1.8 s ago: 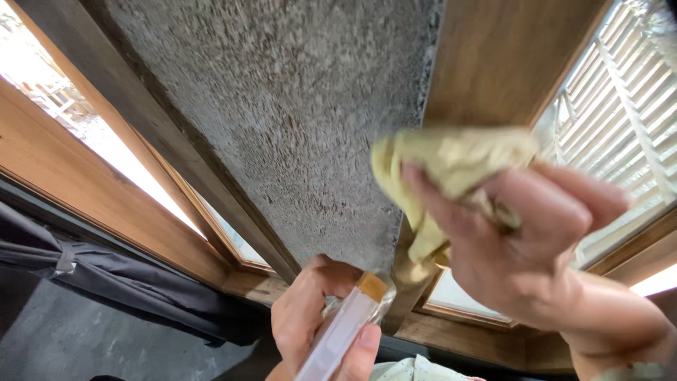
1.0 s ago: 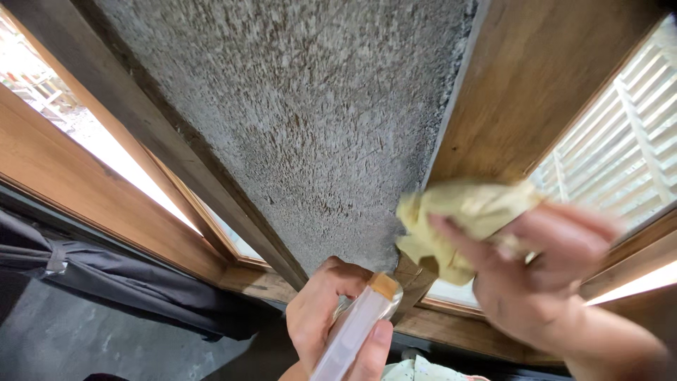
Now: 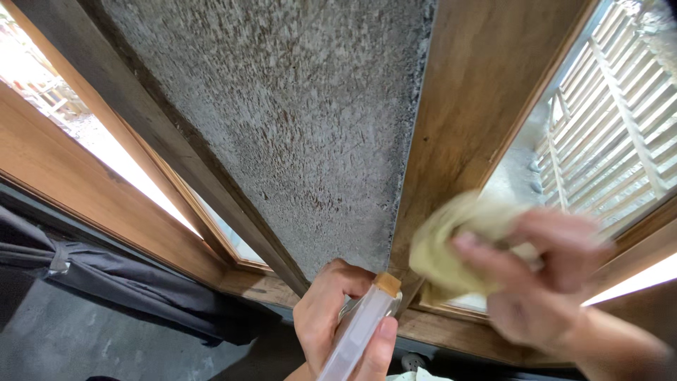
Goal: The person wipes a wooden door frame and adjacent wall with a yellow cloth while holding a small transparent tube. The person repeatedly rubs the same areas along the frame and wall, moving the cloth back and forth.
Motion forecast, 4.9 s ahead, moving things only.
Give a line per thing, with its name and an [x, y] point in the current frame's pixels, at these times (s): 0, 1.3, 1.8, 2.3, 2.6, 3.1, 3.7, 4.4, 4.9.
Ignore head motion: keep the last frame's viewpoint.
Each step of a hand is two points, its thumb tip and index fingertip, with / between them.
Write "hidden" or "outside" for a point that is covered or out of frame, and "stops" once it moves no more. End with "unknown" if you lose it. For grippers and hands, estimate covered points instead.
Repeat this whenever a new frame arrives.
yellow cloth: [460, 241] [440, 251] [432, 257] [440, 252] [411, 287] [418, 276] [444, 317] [410, 307] [410, 292]
clear spray bottle with orange nozzle: [362, 326] [358, 319] [363, 334] [362, 335] [367, 339] [375, 340] stops
left hand: [389, 320]/[372, 293] [388, 314]/[366, 284] [390, 324]/[377, 300] [384, 320]/[370, 305] [385, 324]/[373, 313] [393, 328]/[381, 317] [396, 327]/[386, 321] stops
right hand: [463, 250]/[455, 244] [435, 267]/[440, 265] [426, 276]/[413, 260] [448, 263]/[431, 254] [424, 303]/[406, 288] [428, 287]/[420, 280] [446, 328]/[445, 311] [410, 322]/[395, 306] [410, 298]/[399, 294]

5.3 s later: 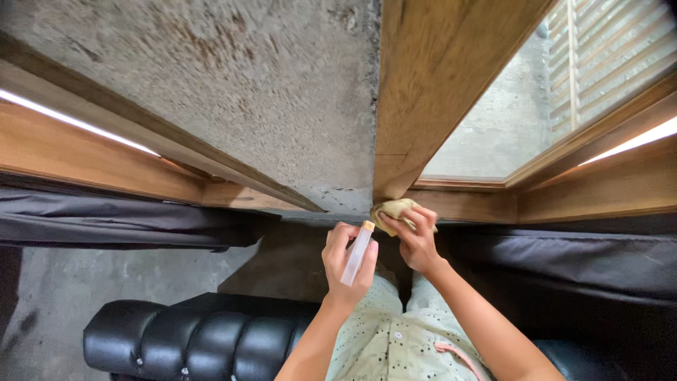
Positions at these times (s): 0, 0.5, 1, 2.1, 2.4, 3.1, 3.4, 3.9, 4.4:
yellow cloth: [394, 213] [384, 214] [392, 209] [386, 213] [397, 223] [387, 216] [393, 219] [392, 225] [424, 231]
clear spray bottle with orange nozzle: [358, 253] [355, 255] [359, 254] [363, 250] [363, 249] [367, 248] [368, 247] [370, 243] [389, 253]
left hand: [372, 242]/[363, 237] [369, 244]/[360, 241] [373, 244]/[364, 240] [375, 246]/[368, 240] [375, 245]/[368, 238] [378, 243]/[371, 237] [380, 241]/[372, 237] [382, 241]/[375, 233] [400, 251]/[393, 242]
right hand: [399, 230]/[385, 217] [387, 223]/[374, 216] [396, 224]/[384, 214] [393, 226]/[381, 218] [394, 235]/[381, 222] [393, 228]/[380, 221] [395, 233]/[384, 226] [388, 239]/[374, 229] [437, 245]/[420, 219]

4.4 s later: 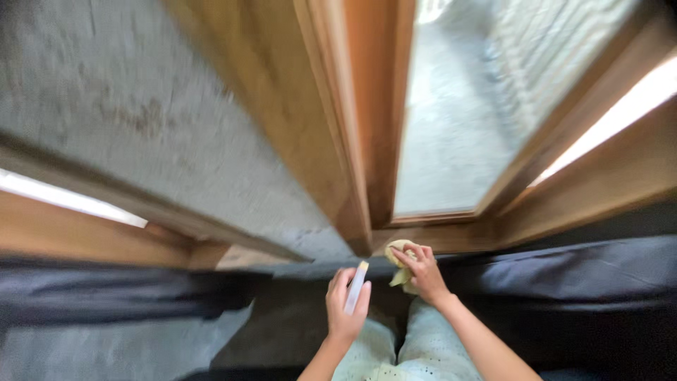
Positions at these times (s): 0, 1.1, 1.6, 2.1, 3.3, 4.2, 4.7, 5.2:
yellow cloth: [400, 261] [535, 63] [526, 123] [521, 29] outside [354, 37] outside outside
clear spray bottle with orange nozzle: [357, 287] [458, 219] [456, 170] [416, 77] [345, 42] [377, 93] [378, 106] [369, 94]
left hand: [366, 283]/[359, 275] [475, 210]/[467, 193] [467, 147]/[458, 142] [436, 49]/[407, 37] [352, 6]/[335, 18] [393, 79]/[366, 77] [394, 96]/[367, 90] [385, 75]/[358, 76]
right hand: [415, 274]/[393, 250] [516, 86]/[529, 88] [542, 119]/[537, 97] [511, 44]/outside [430, 10]/outside [378, 52]/[349, 40] outside [350, 18]/outside

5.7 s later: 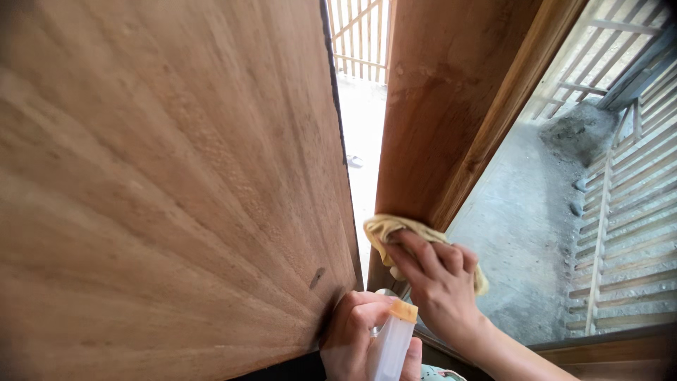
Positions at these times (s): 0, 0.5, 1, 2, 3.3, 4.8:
yellow cloth: [410, 238] [416, 192] [397, 258] [410, 233] [387, 291] [390, 270]
clear spray bottle with orange nozzle: [394, 341] [394, 343] [390, 344] [382, 343] [374, 342] [360, 365]
left hand: [418, 336]/[392, 307] [417, 333]/[393, 302] [414, 331]/[392, 307] [402, 324]/[384, 303] [392, 326]/[378, 315] [372, 349]/[363, 339]
right hand: [406, 267]/[391, 240] [406, 217]/[400, 192] [424, 282]/[397, 257] [412, 261]/[404, 235] [386, 321]/[378, 298] [395, 279]/[381, 265]

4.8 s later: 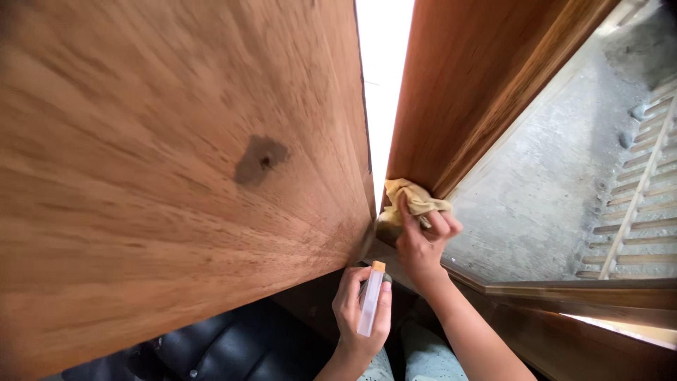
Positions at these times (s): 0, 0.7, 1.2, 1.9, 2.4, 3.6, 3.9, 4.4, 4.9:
yellow cloth: [410, 205] [414, 226] [402, 244] [423, 219] [402, 235] [417, 239] [406, 227] [407, 247] [398, 244]
right hand: [415, 215]/[401, 200] [416, 248]/[409, 228] [400, 259]/[389, 239] [419, 243]/[413, 224] [402, 248]/[390, 231] [416, 258]/[409, 240] [407, 242]/[398, 225] [414, 263]/[416, 242] [405, 262]/[393, 239]

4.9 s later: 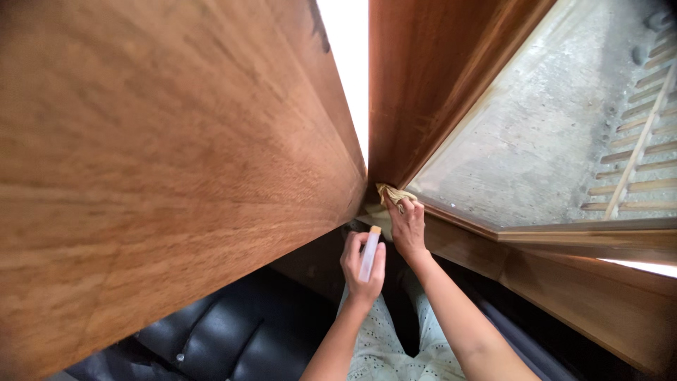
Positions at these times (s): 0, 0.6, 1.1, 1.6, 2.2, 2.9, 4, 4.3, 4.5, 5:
yellow cloth: [391, 199] [423, 217] [394, 196] [392, 216] [387, 194] [392, 206] [373, 217] [390, 244] [396, 233] [382, 210]
left hand: [380, 244]/[373, 241] [377, 246]/[370, 249] [374, 250]/[368, 248] [374, 248]/[368, 242] [376, 250]/[371, 244] [374, 247]/[367, 241] [368, 248]/[360, 243] stops
right hand: [399, 216]/[385, 194] [418, 233]/[425, 217] [397, 213]/[386, 195] [400, 238]/[386, 216] [386, 211]/[375, 191] [389, 220]/[384, 205] [381, 233]/[373, 213] [403, 248]/[392, 224] [408, 243]/[401, 217] [387, 223]/[378, 202]

